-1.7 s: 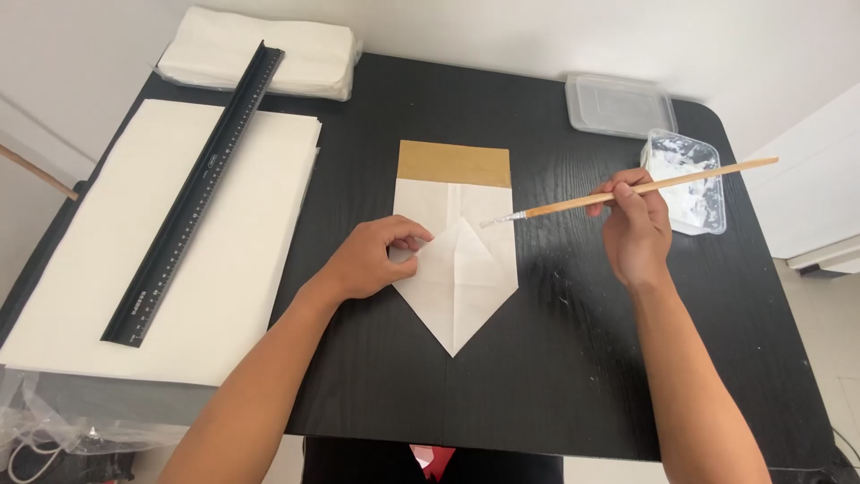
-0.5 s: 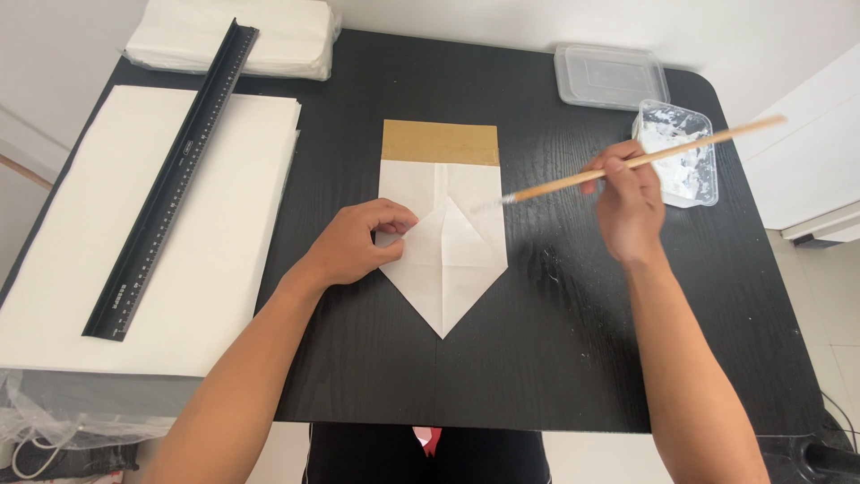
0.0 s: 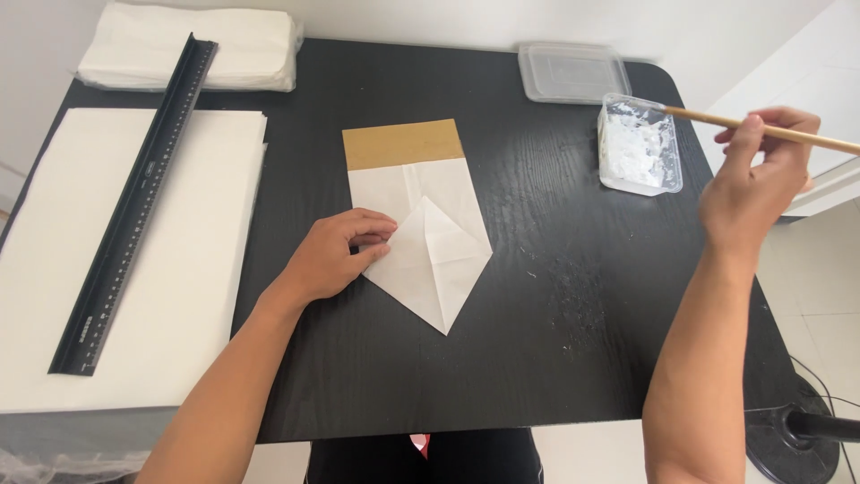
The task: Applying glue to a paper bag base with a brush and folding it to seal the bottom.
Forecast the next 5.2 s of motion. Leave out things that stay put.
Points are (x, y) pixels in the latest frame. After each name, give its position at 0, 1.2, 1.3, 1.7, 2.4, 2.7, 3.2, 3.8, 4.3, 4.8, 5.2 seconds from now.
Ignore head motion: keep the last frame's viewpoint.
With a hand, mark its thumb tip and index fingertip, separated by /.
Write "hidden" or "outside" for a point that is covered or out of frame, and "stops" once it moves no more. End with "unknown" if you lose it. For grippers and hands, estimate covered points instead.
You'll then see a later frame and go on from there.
long wooden glue brush: (766, 130) (693, 139) (702, 136) (701, 136) (724, 46) (712, 58) (743, 73) (654, 186) (641, 219) (586, 263) (574, 274)
right hand: (760, 118)/(756, 119) (670, 134)/(665, 135) (679, 130)/(673, 132) (679, 129)/(672, 133) (691, 59)/(683, 76) (683, 67)/(673, 89) (789, 54)/(770, 71) (642, 179)/(621, 180) (598, 206)/(592, 199) (532, 247)/(532, 239) (529, 252)/(530, 245)

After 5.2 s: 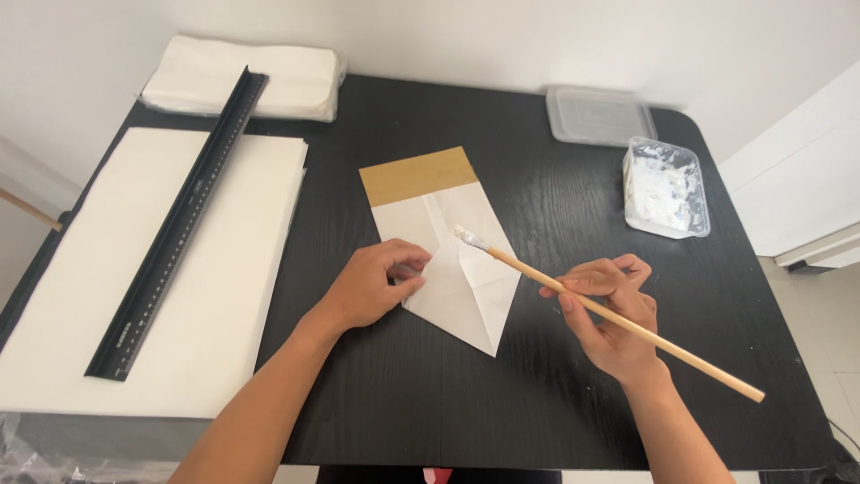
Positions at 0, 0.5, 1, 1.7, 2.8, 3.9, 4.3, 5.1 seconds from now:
long wooden glue brush: (607, 313) (634, 307) (641, 303) (672, 283) (744, 212) (751, 219) (766, 223) (767, 219)
right hand: (561, 288)/(563, 281) (600, 282)/(596, 275) (621, 280)/(610, 269) (653, 266)/(644, 246) (720, 195)/(698, 195) (774, 204)/(734, 207) (739, 210)/(737, 211) (739, 207)/(732, 208)

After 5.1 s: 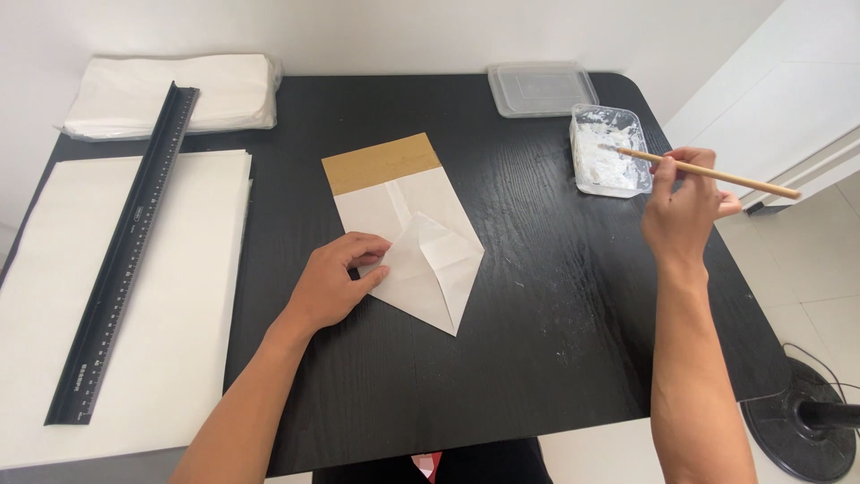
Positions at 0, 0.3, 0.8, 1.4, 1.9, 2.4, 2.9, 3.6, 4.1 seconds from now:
long wooden glue brush: (699, 169) (694, 169) (592, 273) (536, 303) (532, 305) (527, 316) (521, 319) (545, 301) (551, 299)
right hand: (673, 161)/(667, 163) (697, 156)/(681, 165) (573, 259)/(561, 256) (506, 291)/(495, 281) (501, 288)/(491, 278) (493, 298)/(481, 289) (489, 303)/(483, 296) (511, 281)/(505, 273) (501, 275)/(495, 268)

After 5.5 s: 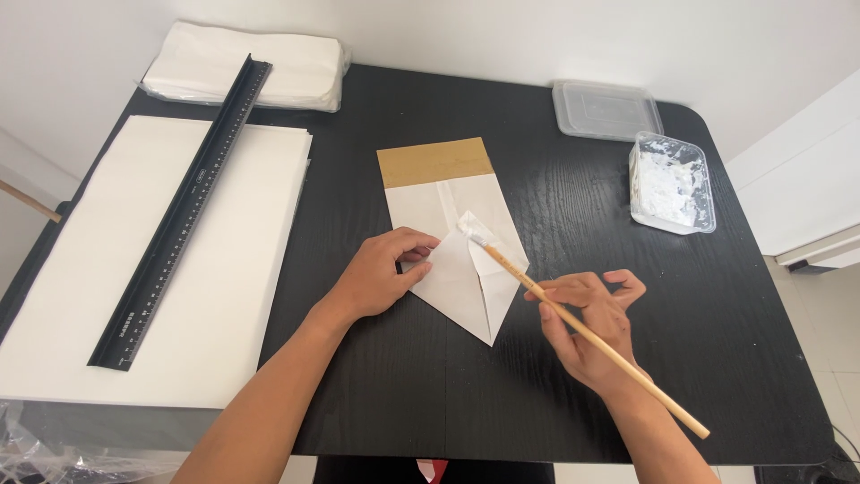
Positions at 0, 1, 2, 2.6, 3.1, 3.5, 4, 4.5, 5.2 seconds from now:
long wooden glue brush: (585, 332) (614, 318) (573, 340) (589, 326) (678, 256) (620, 193) (605, 195) (611, 197) (604, 198)
left hand: (427, 266)/(437, 244) (430, 267)/(435, 247) (429, 267)/(437, 245) (428, 268)/(436, 245) (407, 265)/(425, 239) stops
right hand: (541, 301)/(538, 297) (562, 291)/(561, 283) (525, 309)/(519, 303) (539, 293)/(535, 285) (631, 240)/(623, 239) (589, 196)/(581, 197) (578, 198)/(570, 201) (581, 201)/(574, 205) (582, 193)/(574, 195)

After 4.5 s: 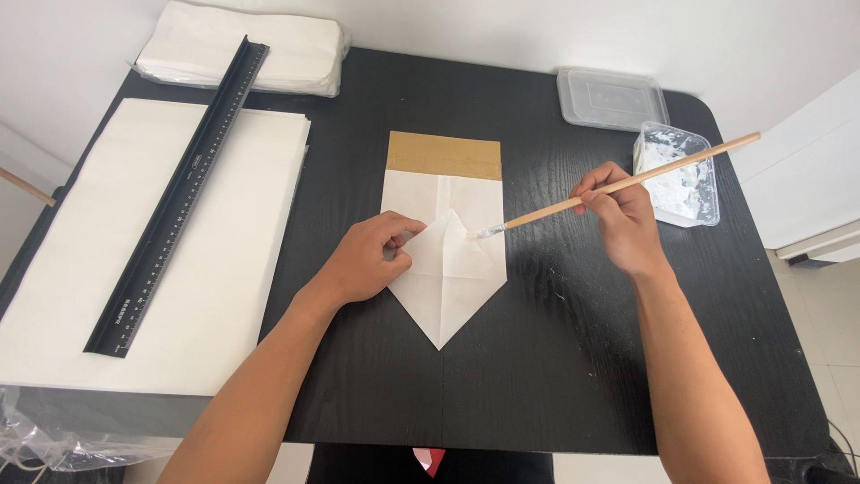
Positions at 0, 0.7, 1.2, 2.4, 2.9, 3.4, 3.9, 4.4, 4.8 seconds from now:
long wooden glue brush: (614, 187) (607, 188) (603, 186) (580, 194) (583, 196) (588, 199) (592, 199) (596, 202) (600, 202)

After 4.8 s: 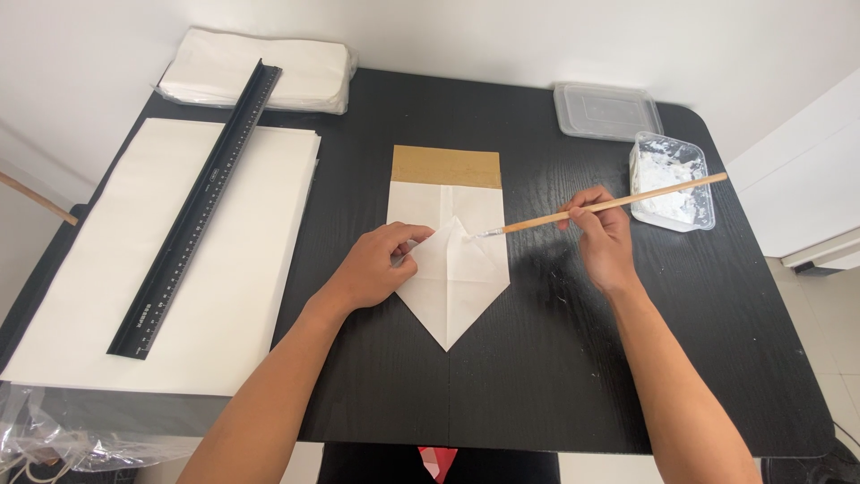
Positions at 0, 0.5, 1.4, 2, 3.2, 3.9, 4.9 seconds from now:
long wooden glue brush: (597, 207) (605, 208) (609, 294) (573, 308) (576, 308) (770, 234) (738, 255)
right hand: (572, 206)/(568, 210) (577, 207)/(575, 210) (550, 263)/(550, 255) (518, 281)/(519, 277) (516, 274)/(524, 268) (760, 226)/(760, 221) unknown

